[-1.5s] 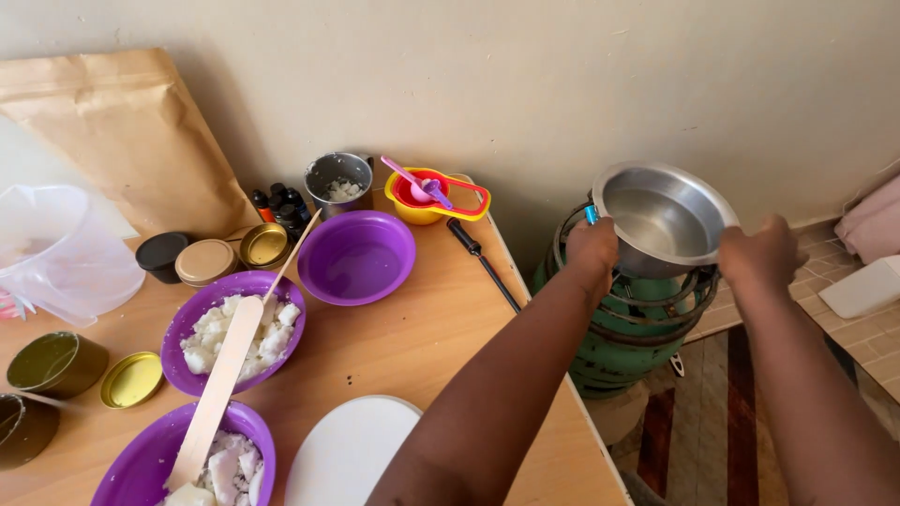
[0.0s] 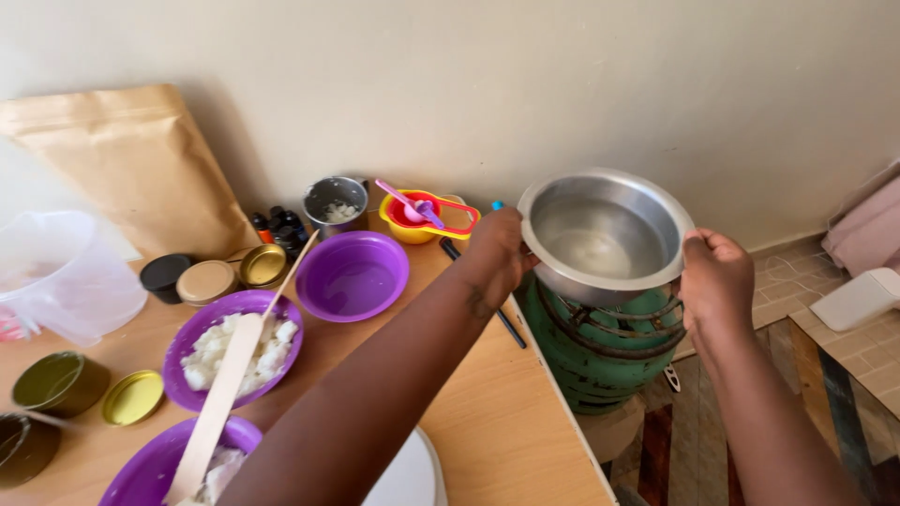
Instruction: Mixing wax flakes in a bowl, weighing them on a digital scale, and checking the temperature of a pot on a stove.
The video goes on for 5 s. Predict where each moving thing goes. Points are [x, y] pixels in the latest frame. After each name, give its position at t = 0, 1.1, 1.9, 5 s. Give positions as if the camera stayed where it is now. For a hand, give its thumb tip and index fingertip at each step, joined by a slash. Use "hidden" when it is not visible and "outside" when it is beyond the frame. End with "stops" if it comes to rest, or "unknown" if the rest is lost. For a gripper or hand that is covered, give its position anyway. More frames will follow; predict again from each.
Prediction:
clear lighter with blue top: [498, 208] [320, 350] [302, 315] [614, 160]
aluminium pot: [606, 235] [426, 339] [436, 336] [415, 332]
left hand: [522, 221]/[534, 212] [330, 333]/[333, 327] [326, 308]/[342, 299] [607, 154]/[627, 174]
right hand: [690, 238]/[680, 231] [518, 333]/[498, 349] [518, 339]/[527, 323] unknown

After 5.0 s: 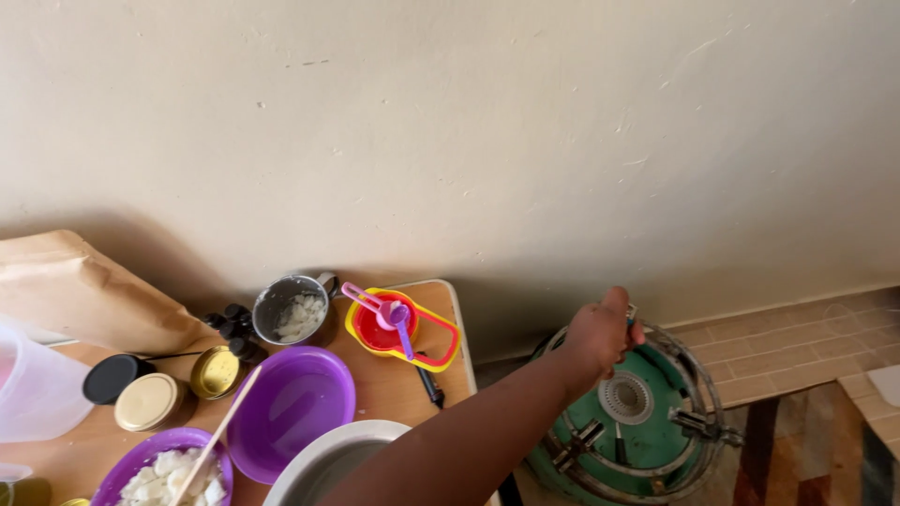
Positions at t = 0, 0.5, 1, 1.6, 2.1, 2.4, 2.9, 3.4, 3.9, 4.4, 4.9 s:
clear lighter with blue top: [630, 318] [634, 351] hidden hidden hidden hidden hidden [586, 472] stops
left hand: [623, 306]/[642, 342] [624, 336]/[650, 382] outside outside outside [562, 486]/outside [566, 459]/[587, 485] [574, 456]/[594, 474] [578, 455]/[596, 473] [582, 456]/[600, 472] [576, 454]/[592, 470]

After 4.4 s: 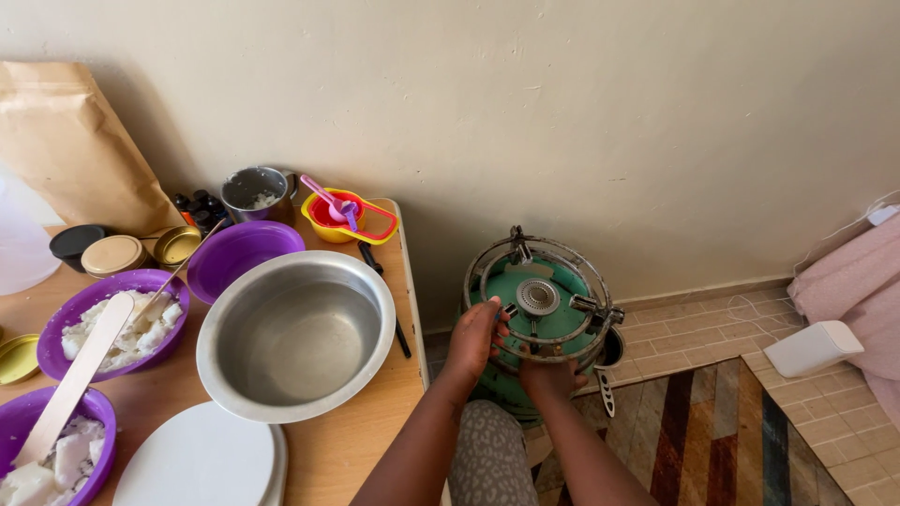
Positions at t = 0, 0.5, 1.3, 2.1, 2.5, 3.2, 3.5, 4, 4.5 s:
clear lighter with blue top: [502, 316] [497, 317] [499, 316] [498, 317] [498, 318] [522, 341] [539, 304] [543, 286] [547, 271]
left hand: [495, 301]/[510, 319] [491, 302]/[505, 321] [492, 302]/[506, 321] [490, 304]/[505, 321] [488, 302]/[505, 321] [510, 316]/[534, 320] [488, 312]/[499, 313] stops
right hand: [522, 336]/[552, 344] [524, 342]/[552, 353] [528, 339]/[559, 342] [525, 348]/[543, 356] [528, 342]/[539, 363] [532, 323]/[507, 339] [535, 302]/[530, 307] [540, 262]/[570, 287] [554, 258]/[572, 285]

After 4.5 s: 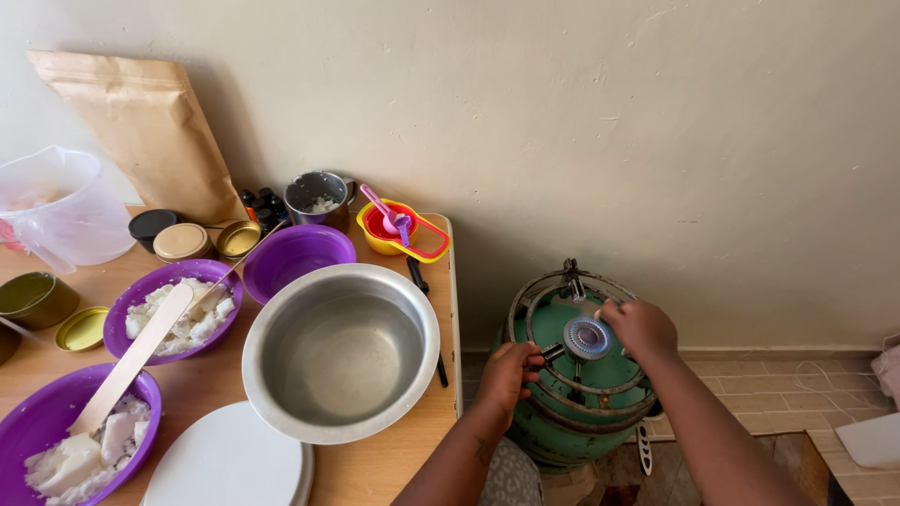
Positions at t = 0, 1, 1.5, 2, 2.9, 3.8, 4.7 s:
clear lighter with blue top: [600, 312] [449, 424] [399, 469] stops
aluminium pot: [340, 353] [340, 353] [340, 353] [347, 346] [487, 318] [603, 305] [608, 301]
left hand: [527, 345]/[539, 350] [453, 434]/[451, 458] [250, 379]/[247, 345] [252, 310]/[281, 309] [380, 274]/[416, 269] [521, 262]/[547, 265] [533, 262]/[554, 261]
right hand: [611, 299]/[627, 332] [461, 412]/[451, 421] [446, 387]/[436, 394] [429, 316]/[418, 308] [576, 296]/[564, 282] [675, 296]/[668, 287] [677, 287]/[669, 279]

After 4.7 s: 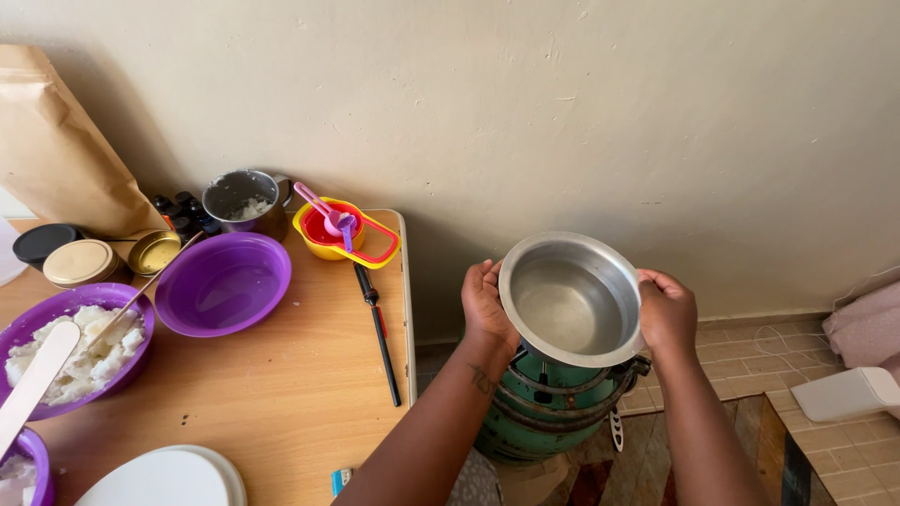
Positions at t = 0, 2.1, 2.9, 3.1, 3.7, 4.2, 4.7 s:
digital probe thermometer: [366, 285] [366, 285] [371, 311] [386, 321] [407, 322] [426, 317] [505, 349]
black thermometer probe sheath: [387, 357] [387, 357] [366, 363] [371, 363] [344, 423] [343, 437] [317, 451]
left hand: [492, 262]/[515, 259] outside [340, 371]/[346, 352] [354, 392]/[359, 373] [365, 400]/[366, 390] [359, 425]/[363, 414] [338, 423]/[347, 405]
right hand: [642, 281]/[634, 272] [364, 308]/[392, 286] [355, 349]/[358, 355] [368, 331]/[371, 345] [396, 319]/[391, 345] [426, 312]/[409, 315] [506, 368]/[503, 358]

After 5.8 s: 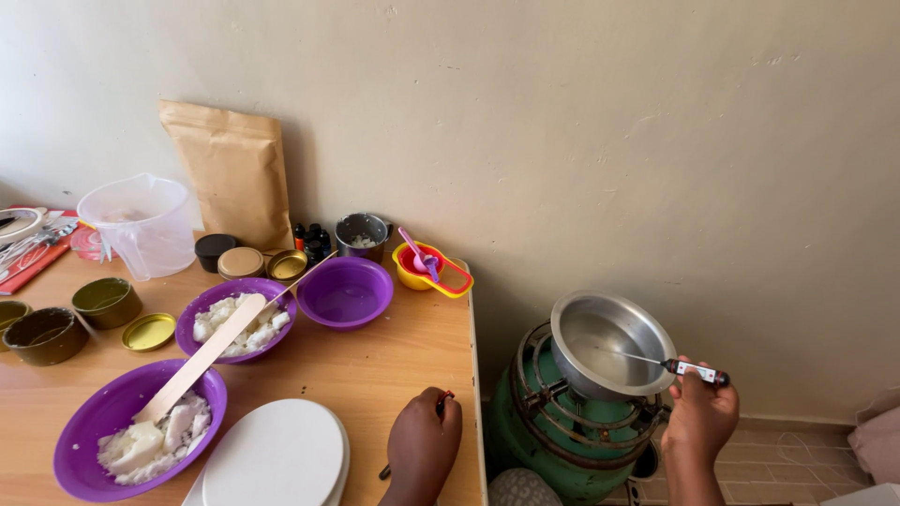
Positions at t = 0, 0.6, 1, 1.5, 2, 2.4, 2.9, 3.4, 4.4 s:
digital probe thermometer: [682, 368] [679, 369] [671, 364] [666, 364] [663, 361] [663, 359] [660, 360] [653, 358] [693, 352]
right hand: [691, 370]/[700, 366] [689, 370]/[696, 366] [680, 362]/[699, 364] [680, 358]/[690, 359] [678, 355]/[687, 359] [679, 352]/[688, 356] [678, 351]/[686, 358] [676, 348]/[685, 347] [729, 351]/[735, 353]

